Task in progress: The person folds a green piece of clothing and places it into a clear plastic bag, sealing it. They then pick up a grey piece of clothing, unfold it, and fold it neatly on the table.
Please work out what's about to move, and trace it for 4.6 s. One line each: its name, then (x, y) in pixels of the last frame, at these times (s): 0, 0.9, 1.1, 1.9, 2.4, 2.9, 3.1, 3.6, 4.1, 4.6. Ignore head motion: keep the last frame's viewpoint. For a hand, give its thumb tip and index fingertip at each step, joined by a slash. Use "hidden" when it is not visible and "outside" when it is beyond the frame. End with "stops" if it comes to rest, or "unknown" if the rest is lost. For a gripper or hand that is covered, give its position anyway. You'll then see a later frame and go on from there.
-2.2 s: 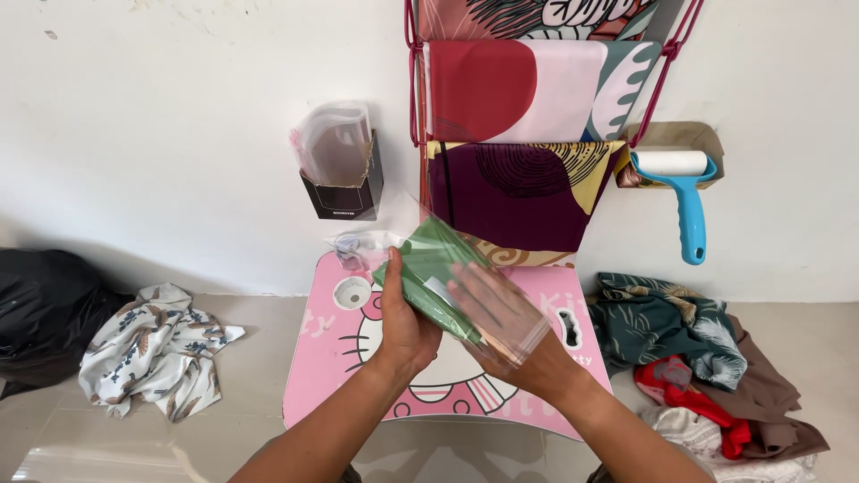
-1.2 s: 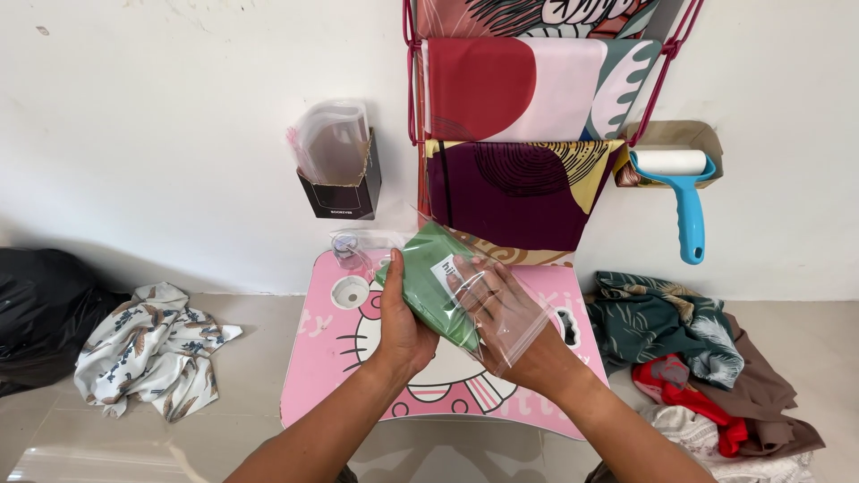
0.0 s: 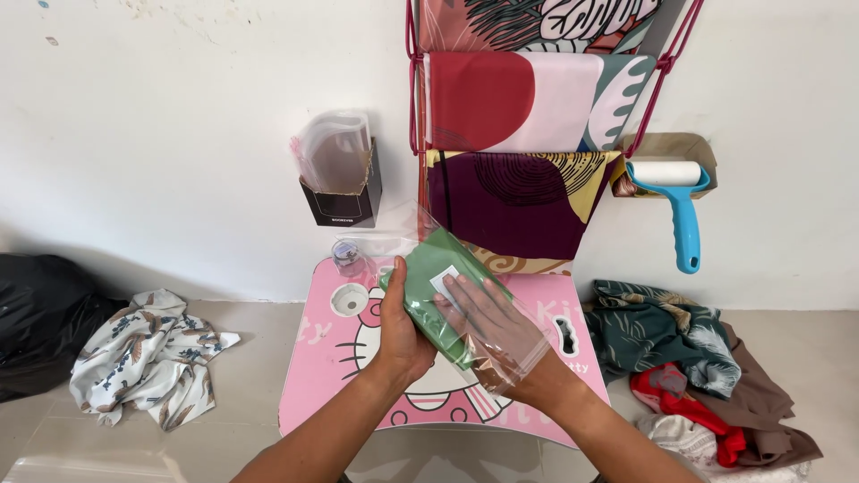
clear plastic bag with white label: (458, 298) (451, 295) (454, 298) (462, 322) stops
left hand: (399, 258)/(441, 257) (413, 269)/(457, 259) (414, 267)/(456, 257) (394, 272)/(448, 262) (390, 268)/(452, 261) (383, 271)/(444, 255) (366, 275)/(448, 257) (410, 279)/(438, 265) (397, 271)/(436, 258) (407, 275)/(444, 261)
right hand: (468, 341)/(434, 297) (458, 338)/(434, 292) (448, 344)/(430, 292) (463, 349)/(431, 293) (442, 348)/(422, 303) (463, 335)/(422, 299) (459, 337)/(420, 304) (451, 338)/(450, 281) (456, 335)/(434, 293) (438, 343)/(423, 302)

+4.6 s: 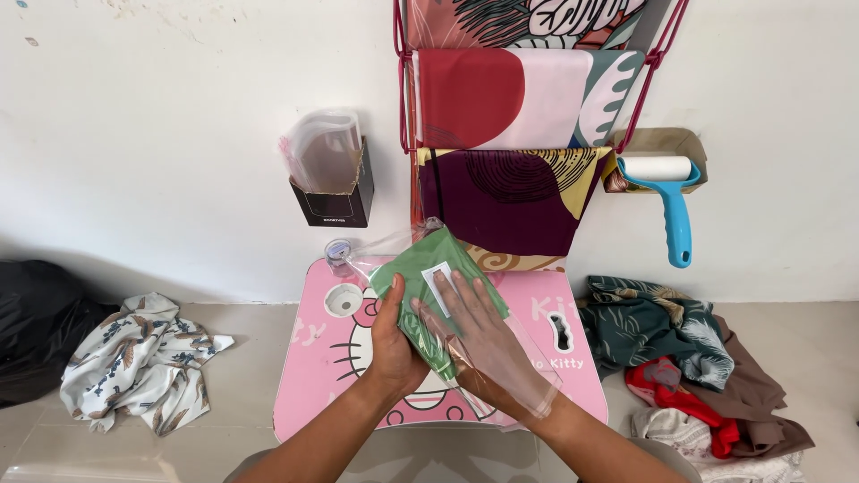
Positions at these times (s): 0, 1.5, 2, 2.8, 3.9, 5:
clear plastic bag with white label: (455, 322) (467, 337) (465, 336) (469, 336) (457, 322) (465, 330)
left hand: (397, 274)/(435, 259) (383, 265)/(431, 257) (400, 268)/(427, 260) (411, 274)/(440, 263) (396, 270)/(424, 265) (406, 274)/(429, 267)
right hand: (430, 342)/(415, 301) (441, 330)/(411, 305) (438, 341)/(420, 301) (455, 330)/(414, 304) (463, 337)/(454, 292) (465, 346)/(438, 302)

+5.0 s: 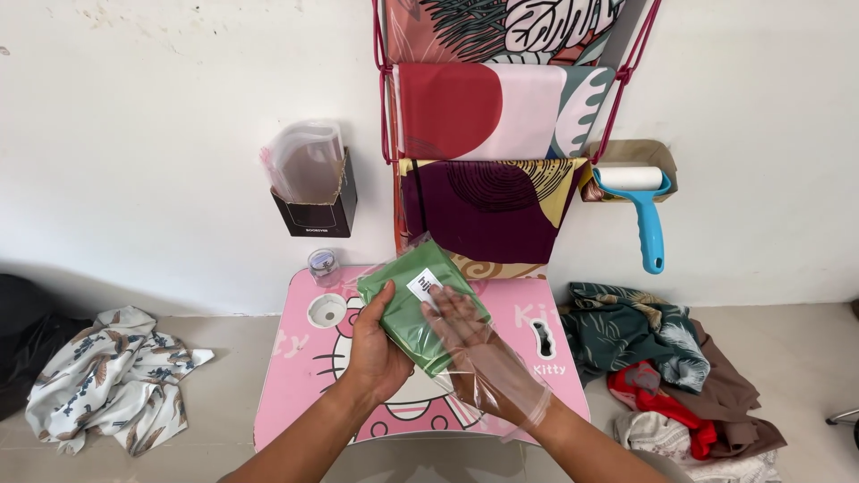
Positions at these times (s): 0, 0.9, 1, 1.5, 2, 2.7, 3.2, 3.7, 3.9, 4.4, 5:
clear plastic bag with white label: (451, 337) (455, 343) (456, 341) (458, 341) (454, 342) (459, 345) (459, 347) (460, 350) stops
right hand: (451, 353)/(423, 309) (443, 344)/(410, 331) (452, 340)/(410, 331) (452, 348)/(411, 324) (432, 353)/(405, 330) (456, 347)/(408, 325) (468, 326)/(429, 308) (444, 353)/(403, 327) (442, 348)/(404, 330) (427, 343)/(403, 330) (440, 344)/(408, 325)

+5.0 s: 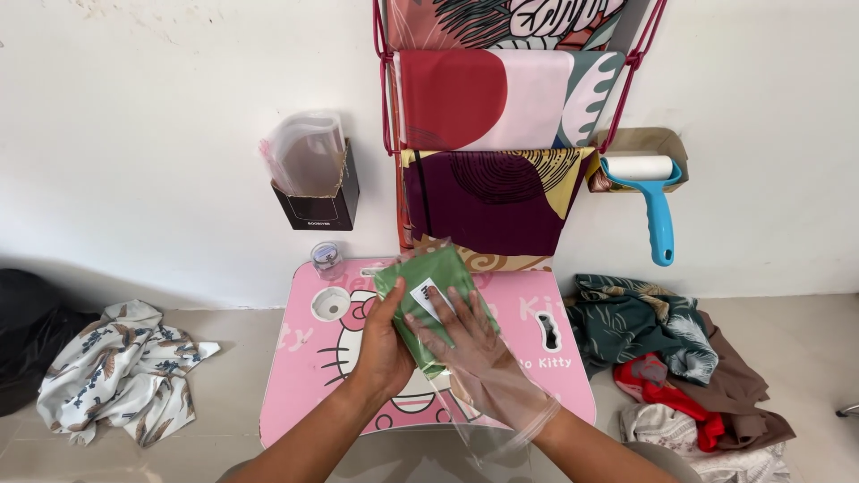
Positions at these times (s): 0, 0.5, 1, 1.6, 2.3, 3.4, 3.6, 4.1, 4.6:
folded green cloth: (435, 305) (426, 313) (423, 310) (429, 307) (420, 304) (412, 304) (412, 302) (384, 284) (365, 262)
clear plastic bag with white label: (463, 349) (459, 358) (459, 355) (460, 351) (456, 347) (449, 344) (448, 342) (420, 314) (401, 283)
left hand: (401, 278)/(422, 276) (398, 285)/(440, 285) (407, 289)/(439, 279) (411, 292)/(448, 280) (384, 283)/(427, 273) (375, 281)/(412, 271) (373, 278)/(411, 271) (320, 267)/(376, 249) (288, 257)/(359, 242)
right hand: (442, 339)/(409, 320) (462, 362)/(407, 325) (457, 349)/(407, 318) (435, 347)/(412, 315) (448, 342)/(413, 309) (449, 346)/(418, 299) (447, 348)/(416, 302) (436, 361)/(407, 324) (460, 464)/(449, 453)

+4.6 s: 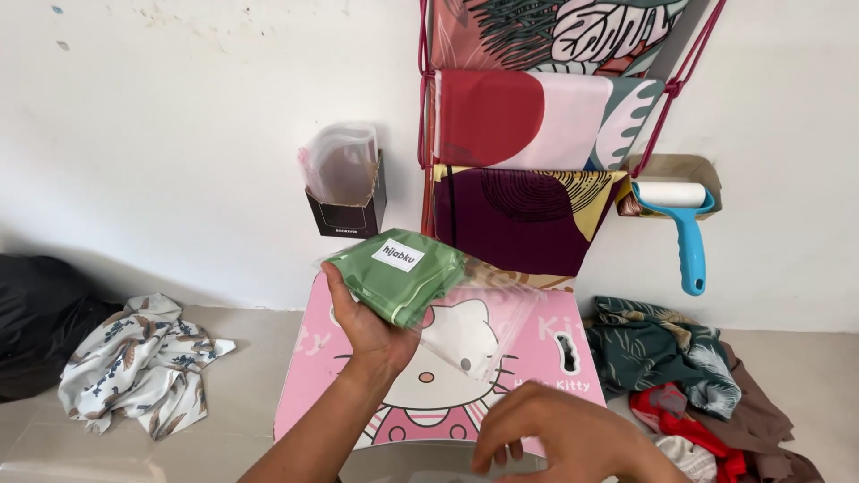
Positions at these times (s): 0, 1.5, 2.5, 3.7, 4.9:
folded green cloth: (396, 272) (501, 289) (461, 314) (483, 318) (486, 319)
clear plastic bag with white label: (431, 295) (528, 260) (470, 278) (490, 278) (500, 278)
left hand: (323, 263)/(391, 252) (435, 335)/(420, 294) (456, 300)/(443, 284) (457, 323)/(457, 289) (457, 330)/(456, 313)
right hand: outside/(474, 471) (565, 269)/(543, 264) (506, 284)/(497, 272) (532, 272)/(521, 272) (522, 282)/(523, 270)

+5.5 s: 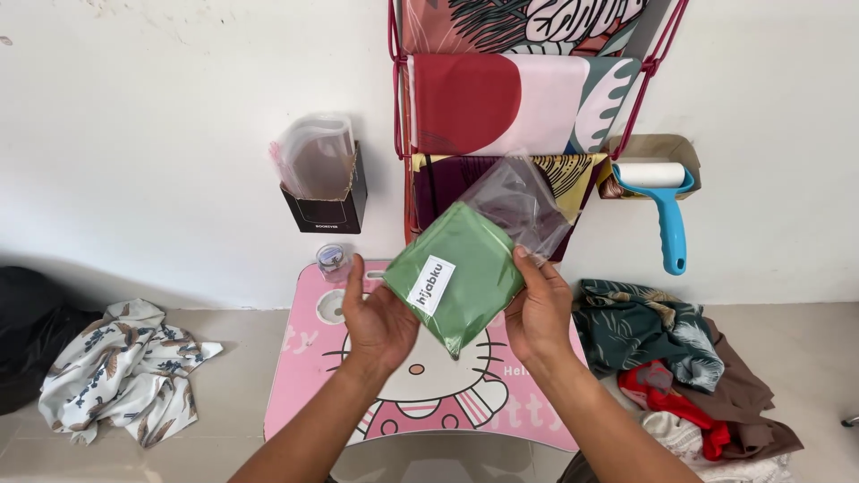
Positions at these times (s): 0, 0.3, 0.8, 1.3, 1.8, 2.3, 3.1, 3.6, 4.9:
folded green cloth: (456, 276) (458, 278) (451, 278) (455, 309) (452, 305) (458, 317) (460, 325) (456, 328) (456, 334)
clear plastic bag with white label: (481, 251) (482, 252) (475, 251) (462, 271) (457, 269) (462, 283) (464, 297) (459, 300) (456, 306)
left hand: (356, 259)/(412, 252) (412, 270)/(423, 262) (413, 271)/(417, 263) (422, 283)/(419, 262) (416, 273)/(409, 272) (429, 286)/(417, 288) (433, 308)/(422, 305) (425, 311)/(419, 299) (414, 309)/(405, 302)
right hand: (520, 251)/(519, 253) (521, 253)/(519, 255) (522, 256)/(515, 253) (492, 276)/(488, 263) (488, 269)/(488, 268) (502, 285)/(505, 286) (495, 303)/(497, 300) (494, 308)/(496, 298) (499, 311)/(505, 300)

